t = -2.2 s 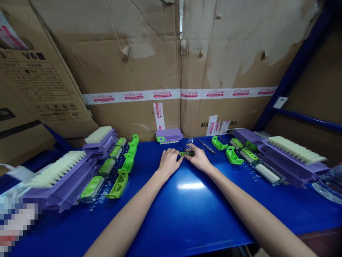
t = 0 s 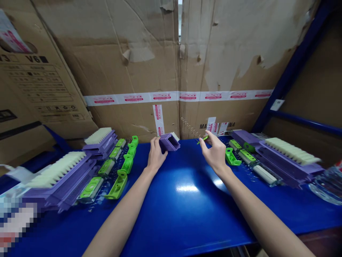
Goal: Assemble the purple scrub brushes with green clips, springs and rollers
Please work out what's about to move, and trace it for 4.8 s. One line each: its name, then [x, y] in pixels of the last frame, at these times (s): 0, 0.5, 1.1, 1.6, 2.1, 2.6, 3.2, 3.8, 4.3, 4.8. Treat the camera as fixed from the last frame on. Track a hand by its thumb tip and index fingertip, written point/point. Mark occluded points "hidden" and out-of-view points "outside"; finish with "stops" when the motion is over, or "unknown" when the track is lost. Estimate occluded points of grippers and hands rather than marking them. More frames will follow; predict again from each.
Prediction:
green slotted roller holder: [204, 139] [200, 150] [182, 147] [180, 145] [179, 151] [179, 148] [177, 149] [175, 148] hidden hidden
left hand: [165, 150]/[162, 137] [169, 152]/[164, 138] [174, 153]/[171, 140] [175, 153]/[169, 140] [173, 154]/[167, 140] [174, 154]/[169, 141] [173, 155]/[169, 141] [173, 154]/[167, 140] [167, 152]/[165, 137] [168, 154]/[169, 138]
right hand: [201, 139]/[204, 131] [195, 148]/[194, 133] [178, 150]/[181, 138] [180, 149]/[179, 141] [182, 155]/[179, 148] [181, 153]/[180, 146] [177, 154]/[178, 146] [178, 154]/[179, 151] [198, 143]/[196, 142] [181, 155]/[187, 138]

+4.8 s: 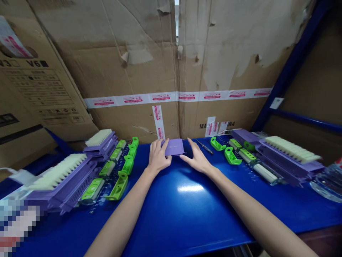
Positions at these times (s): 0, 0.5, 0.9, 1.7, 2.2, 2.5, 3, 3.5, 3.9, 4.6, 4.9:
green U-shaped clip: [232, 157] [232, 157] [232, 157] [232, 157] [232, 157] [234, 162] [221, 175] [209, 160] [198, 145] [194, 147] [195, 147]
left hand: [168, 155]/[169, 139] [170, 154]/[173, 144] [172, 153]/[174, 144] [168, 152]/[169, 141] [175, 152]/[169, 141] unknown
right hand: [181, 155]/[186, 138] [182, 153]/[186, 138] [192, 147]/[197, 132] [229, 189]/[224, 183] [231, 167]/[230, 158] [229, 170]/[226, 160] [224, 181]/[220, 162] [210, 157]/[211, 142] [197, 138]/[196, 135] [194, 140]/[193, 140] [196, 140]/[194, 140]

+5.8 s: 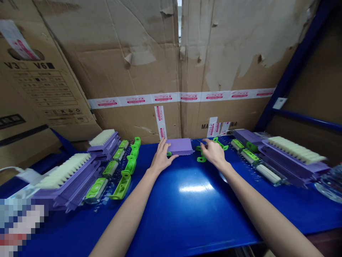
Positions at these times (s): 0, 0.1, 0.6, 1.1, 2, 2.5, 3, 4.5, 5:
white roller: [268, 173] [268, 173] [268, 173] [268, 173] [268, 173] [264, 170] [221, 171] [220, 158] [196, 150]
clear plastic cover: [269, 177] [269, 177] [269, 177] [269, 177] [269, 177] [264, 174] [221, 175] [221, 165] [219, 163]
left hand: [177, 155]/[172, 146] [178, 156]/[172, 147] [176, 154]/[168, 139] [176, 155]/[167, 139] [174, 151]/[167, 140] [172, 149]/[166, 141] [172, 149]/[166, 141] [172, 149]/[167, 141] [176, 151]/[165, 145]
right hand: [201, 145]/[201, 142] [199, 145]/[196, 140] [196, 154]/[187, 134] [193, 151]/[188, 136] [219, 149]/[215, 141] [266, 170]/[259, 164] [228, 172]/[217, 163] [214, 162]/[216, 155] [195, 143]/[190, 140]

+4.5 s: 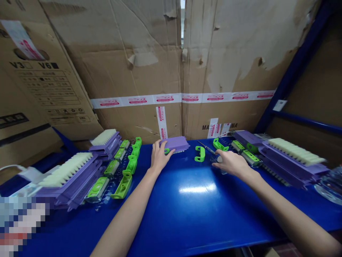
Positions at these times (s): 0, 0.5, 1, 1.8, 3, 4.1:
white roller: [220, 159] [197, 150] [189, 150] stops
left hand: [173, 149]/[167, 142] [176, 152]/[166, 145] [174, 150]/[168, 143] [177, 155]/[175, 141] [179, 156]/[176, 139] [175, 154]/[175, 142]
right hand: [214, 163]/[216, 156] [196, 144]/[190, 141] [189, 147]/[190, 141] [189, 147]/[189, 143] [190, 147]/[190, 138] [193, 142]/[189, 139]

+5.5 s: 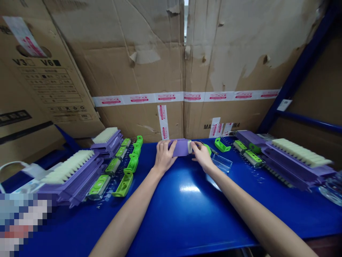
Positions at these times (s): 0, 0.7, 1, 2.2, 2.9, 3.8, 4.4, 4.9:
white roller: [190, 146] [182, 140] [183, 140] [192, 150] [195, 150] [194, 144] hidden hidden
clear plastic cover: [222, 163] [222, 163] [221, 162] [195, 149] [196, 149] [195, 145] hidden hidden
left hand: [175, 152]/[176, 140] [173, 149]/[167, 138] [174, 150]/[168, 138] [178, 155]/[178, 142] [185, 160]/[181, 143] [180, 154]/[176, 144] [172, 142]/[176, 149] [169, 150]/[168, 154]
right hand: [190, 141]/[190, 142] [205, 144]/[204, 140] [223, 166]/[224, 152] [192, 144]/[196, 133] [193, 143]/[194, 136] [191, 148]/[196, 132] [176, 154]/[187, 135] [181, 160]/[181, 142]

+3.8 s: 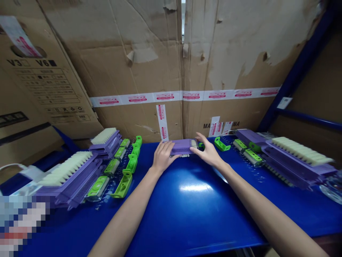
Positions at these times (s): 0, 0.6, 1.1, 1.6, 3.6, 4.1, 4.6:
purple scrub brush: [181, 148] [179, 143] [178, 150] [177, 148] [249, 130] [254, 132] [254, 132]
left hand: [180, 154]/[176, 144] [171, 142]/[175, 149] [168, 149]/[167, 154] [169, 153]/[167, 157] stops
right hand: [190, 148]/[195, 132] [175, 154]/[186, 134] [180, 160]/[180, 142] [177, 156]/[178, 139] [249, 130]/[255, 124] unknown

